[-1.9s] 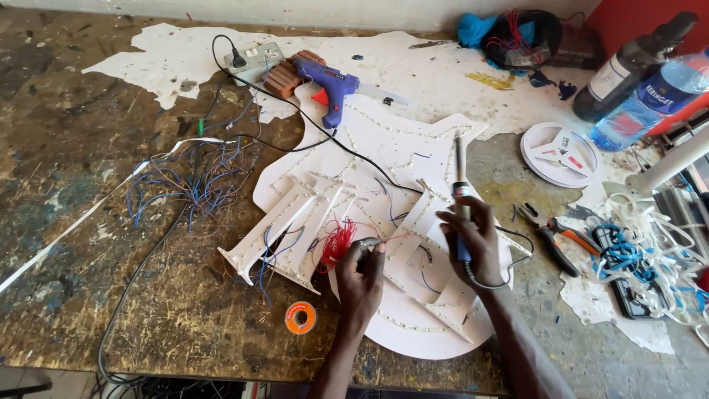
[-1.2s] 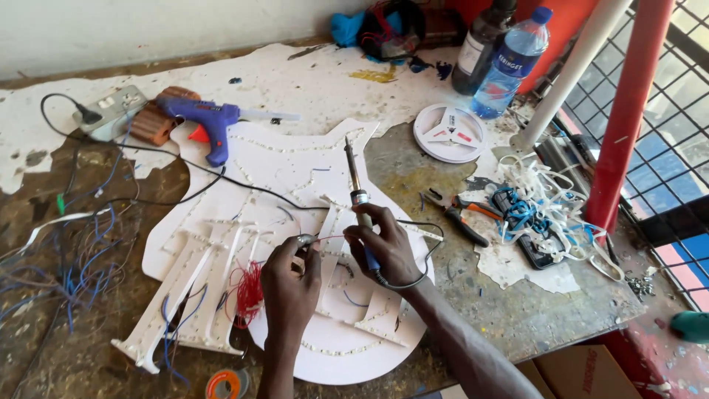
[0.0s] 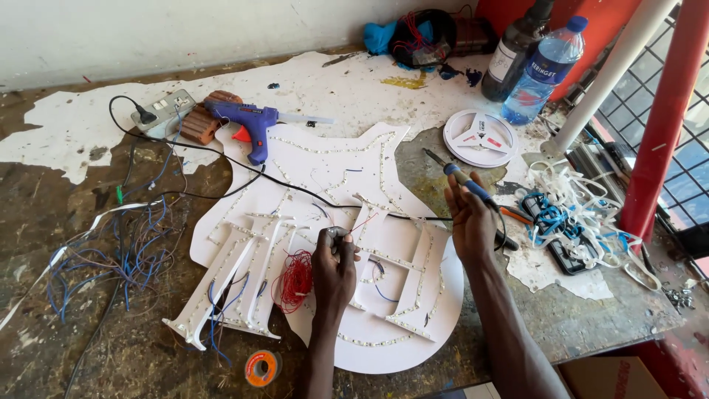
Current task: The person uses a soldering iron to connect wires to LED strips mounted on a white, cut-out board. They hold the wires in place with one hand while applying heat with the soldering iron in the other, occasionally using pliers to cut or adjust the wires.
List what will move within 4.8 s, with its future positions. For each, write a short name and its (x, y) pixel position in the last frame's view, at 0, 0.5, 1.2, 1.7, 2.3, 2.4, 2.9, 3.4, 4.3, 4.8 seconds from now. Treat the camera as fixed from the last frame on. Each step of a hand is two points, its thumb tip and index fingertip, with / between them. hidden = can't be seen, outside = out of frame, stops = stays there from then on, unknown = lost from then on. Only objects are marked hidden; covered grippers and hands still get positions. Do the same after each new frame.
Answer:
blue-handled soldering iron: (455, 174) (422, 194) (414, 191) stops
orange and black pliers: (508, 222) (508, 222) (519, 197) (434, 196) (399, 241) (389, 252) (378, 245) (375, 251) (369, 271) (373, 267)
left hand: (346, 238)/(348, 237) (349, 239)/(351, 239) (351, 240)/(353, 236) (344, 238)/(347, 233) (335, 238)/(335, 242) (330, 237)/(331, 241) (363, 247)/(365, 246) (359, 248)/(363, 248) (347, 250)/(352, 242) (365, 256)/(369, 259)
right hand: (464, 192)/(469, 174) (493, 250)/(469, 248) (537, 190)/(518, 183) (430, 216)/(424, 197) (401, 255)/(395, 228) (392, 264)/(381, 235) (387, 260)/(378, 227) (387, 262)/(374, 228) (380, 263)/(361, 251) (379, 264)/(365, 247)

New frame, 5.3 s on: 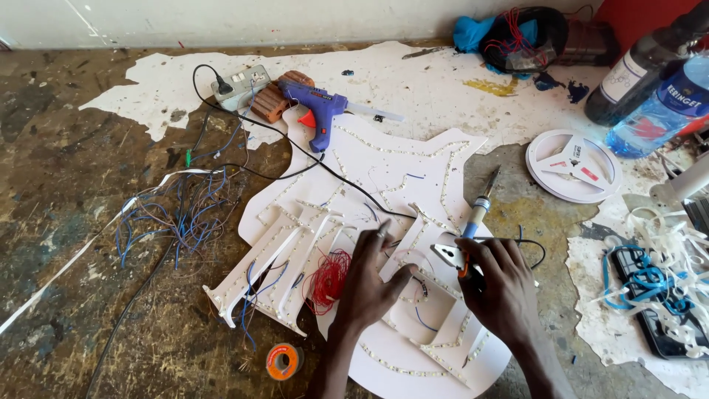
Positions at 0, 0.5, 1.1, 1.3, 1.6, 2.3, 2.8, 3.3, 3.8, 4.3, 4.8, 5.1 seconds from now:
orange and black pliers: (460, 263) (455, 282) (490, 260) (494, 251) (521, 256) (409, 249) (411, 256) stops
left hand: (414, 267)/(389, 220) (411, 270)/(422, 258) (404, 264)/(406, 265) (400, 270)/(403, 270) (379, 247)/(382, 250) (377, 246)/(375, 233) (394, 257)/(386, 235) (394, 264)/(392, 250) (395, 259)/(392, 240) (394, 264)/(395, 250) stops
right hand: (470, 267)/(459, 244) (431, 282)/(438, 270) (461, 264)/(470, 242) (465, 260)/(472, 234) (547, 245)/(512, 208) (432, 251)/(413, 217) (430, 254)/(414, 219) (434, 264)/(416, 234) (416, 255)/(413, 244) (431, 255)/(413, 236) (427, 253)/(409, 229) (427, 254)/(412, 235)

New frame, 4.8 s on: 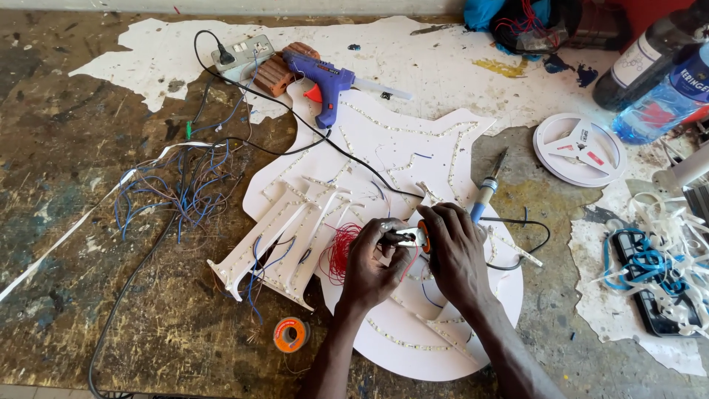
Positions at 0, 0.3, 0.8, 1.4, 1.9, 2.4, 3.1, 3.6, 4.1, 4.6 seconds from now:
blue-handled soldering iron: (486, 192) (486, 192) (486, 192) (486, 192) (486, 192) (486, 192) (486, 192) (486, 192) (487, 192) (520, 155)
orange and black pliers: (420, 237) (419, 238) (426, 246) (429, 239) (427, 237) (427, 240) (588, 293) (577, 311) stops
left hand: (402, 246)/(406, 229) (403, 245)/(407, 230) (387, 238)/(391, 216) (418, 250)/(431, 238) (417, 250)/(436, 247) (374, 225)/(381, 220) (397, 226)/(409, 216) (419, 251)/(438, 239) (429, 251)/(442, 252) (425, 244)/(436, 233)
right hand: (435, 232)/(418, 207) (434, 234)/(420, 214) (434, 246)/(426, 235) (429, 235)/(433, 233) (430, 237)/(430, 235) (444, 243)/(420, 214) (562, 295)/(610, 282) (449, 282)/(450, 264) (465, 198)/(497, 185) (513, 195)/(539, 184)

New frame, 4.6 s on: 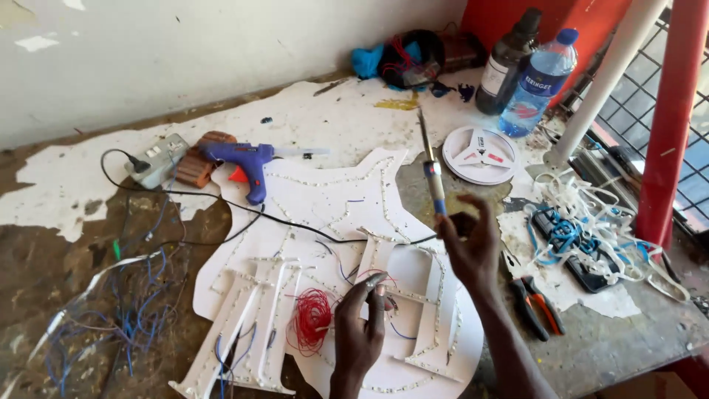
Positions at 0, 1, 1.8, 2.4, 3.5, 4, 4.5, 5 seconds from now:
blue-handled soldering iron: (434, 181) (413, 232) (418, 223) (392, 233) stops
white cut-out letter with LED strips and blue wires: (241, 327) (241, 327) (241, 327) (248, 323) (249, 322) (234, 315) (261, 318) (244, 326)
left hand: (380, 290)/(387, 275) (374, 281)/(381, 271) (362, 308)/(371, 287) (268, 335)/(222, 301) (250, 308)/(223, 292) (235, 303)/(205, 290) (278, 316)/(240, 287) (257, 347)/(218, 298)
right hand: (439, 218)/(456, 202) (387, 273)/(382, 256) (392, 258)/(393, 262) (370, 271)/(367, 271) (375, 268)/(374, 268) stops

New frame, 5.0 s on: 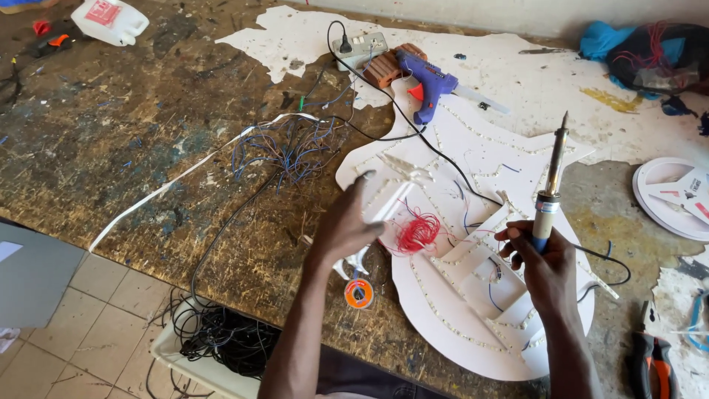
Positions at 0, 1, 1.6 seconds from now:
white cut-out letter with LED strips and blue wires: (377, 208) (352, 195) (354, 198)
left hand: (384, 228)/(373, 175) (360, 222)/(372, 213) (349, 242)/(371, 222)

